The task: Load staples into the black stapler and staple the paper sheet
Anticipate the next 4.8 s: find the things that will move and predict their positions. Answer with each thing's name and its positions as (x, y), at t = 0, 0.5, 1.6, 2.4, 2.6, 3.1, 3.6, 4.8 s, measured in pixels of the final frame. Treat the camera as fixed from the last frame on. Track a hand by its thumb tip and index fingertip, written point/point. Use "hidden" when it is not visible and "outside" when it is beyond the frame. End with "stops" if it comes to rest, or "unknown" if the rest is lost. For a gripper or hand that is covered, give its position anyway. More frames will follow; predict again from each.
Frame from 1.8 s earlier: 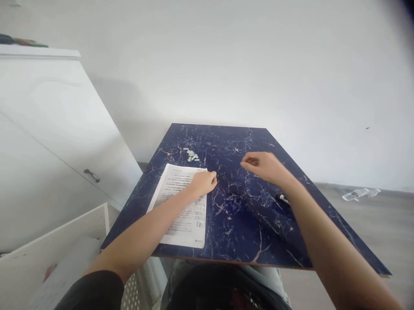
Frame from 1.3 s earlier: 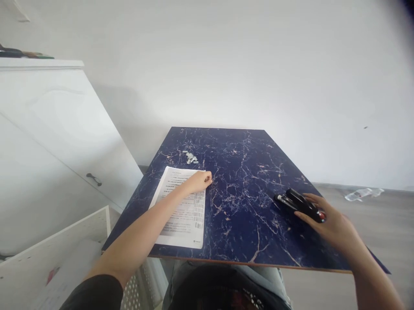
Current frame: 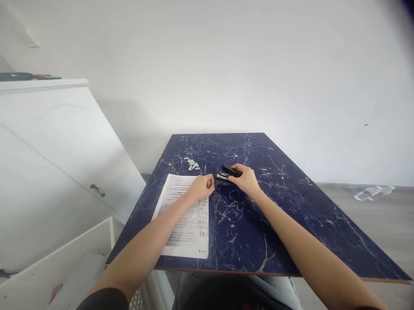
left hand: (211, 187)/(212, 188) (217, 189)/(215, 185) (219, 186)/(219, 183) (220, 185)/(219, 183) (220, 185)/(219, 183) (219, 184)/(219, 183) (214, 185)/(215, 183) (192, 170)/(192, 168)
right hand: (231, 177)/(230, 173) (232, 184)/(230, 179) (240, 173)/(240, 181) stops

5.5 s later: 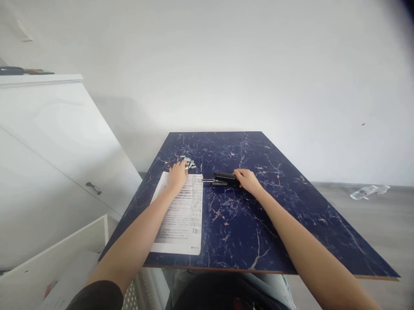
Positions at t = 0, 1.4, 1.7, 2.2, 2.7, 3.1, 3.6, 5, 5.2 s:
strip of staples: hidden (203, 174) (206, 178) (207, 179) stops
left hand: (186, 170)/(188, 166) (208, 176)/(209, 176) (209, 179)/(209, 179) (210, 180)/(210, 179) (210, 180)/(210, 179) (210, 180)/(210, 179) (210, 181)/(210, 180) (207, 180)/(207, 176) (208, 180)/(205, 177)
right hand: (235, 171)/(235, 179) (235, 171)/(235, 179) (235, 171)/(234, 178) (235, 171)/(235, 179) (235, 171)/(235, 179) (235, 171)/(234, 179) (235, 171)/(234, 179) (235, 168)/(233, 177) (233, 186)/(231, 178)

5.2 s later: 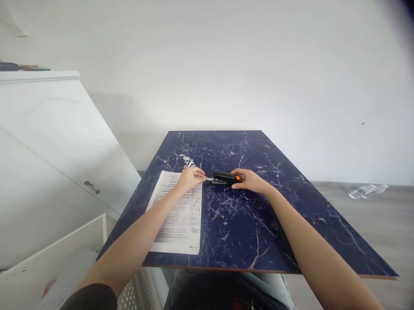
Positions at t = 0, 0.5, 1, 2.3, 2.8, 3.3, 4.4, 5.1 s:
printed paper sheet: (178, 211) (178, 211) (178, 211) (179, 210) (196, 201) (198, 200) (202, 153) (198, 159)
left hand: (208, 179)/(205, 176) (207, 179)/(205, 177) (211, 186)/(209, 178) (195, 176)/(195, 175) (197, 161)/(199, 162) (194, 158)/(194, 157) (191, 160)/(192, 149) (186, 163)/(188, 153)
right hand: (232, 185)/(230, 177) (233, 187)/(230, 176) (233, 187)/(230, 176) (237, 183)/(233, 177) (234, 175)/(232, 174) (217, 187)/(217, 187) (240, 165)/(236, 162) (229, 179)/(227, 173)

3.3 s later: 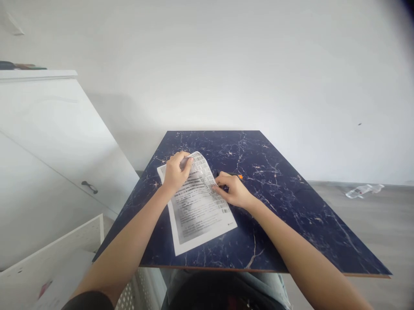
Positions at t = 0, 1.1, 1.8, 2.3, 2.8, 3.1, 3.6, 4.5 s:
printed paper sheet: (195, 201) (200, 154) (196, 160) (201, 165) stops
left hand: (192, 159)/(191, 158) (189, 161)/(190, 150) (184, 163)/(186, 153) (189, 168)/(193, 158) stops
right hand: (214, 188)/(215, 188) (238, 165)/(234, 163) (227, 180)/(225, 174) (227, 179)/(224, 175) (226, 179)/(224, 173) (230, 168)/(225, 169) (232, 165)/(229, 166) (217, 164)/(216, 167)

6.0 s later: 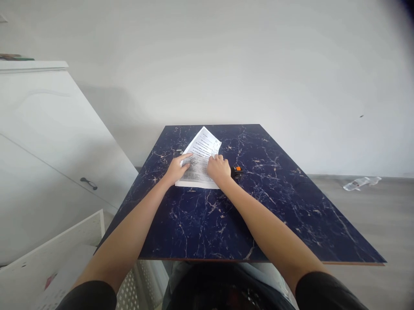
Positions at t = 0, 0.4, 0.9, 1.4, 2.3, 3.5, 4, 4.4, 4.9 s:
black stapler: (234, 171) (234, 172) (227, 171) (244, 171) hidden (303, 204) stops
printed paper sheet: (201, 160) (201, 160) (201, 160) (201, 162) (201, 162) (208, 166) (219, 184) (220, 186) (202, 211)
left hand: (190, 164)/(193, 154) (189, 164)/(193, 154) (189, 164)/(193, 154) (189, 164)/(192, 154) (189, 164)/(193, 154) (197, 168)/(198, 153) (198, 172)/(202, 168) (197, 173)/(200, 170) (203, 160)/(206, 158)
right hand: (212, 162)/(212, 162) (218, 153)/(215, 155) (224, 178)/(223, 172) (246, 175)/(242, 171) unknown

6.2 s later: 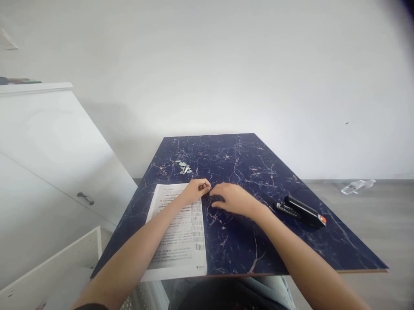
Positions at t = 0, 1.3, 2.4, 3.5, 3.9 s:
black stapler: (301, 212) (219, 180) (222, 183) stops
left hand: (210, 188)/(210, 190) (202, 185)/(206, 180) (208, 188)/(211, 182) (196, 183)/(203, 178) (206, 186)/(209, 181)
right hand: (214, 205)/(210, 197) (222, 182)/(220, 178) (230, 176)/(228, 177) (234, 173)/(233, 175) (233, 174)/(232, 172)

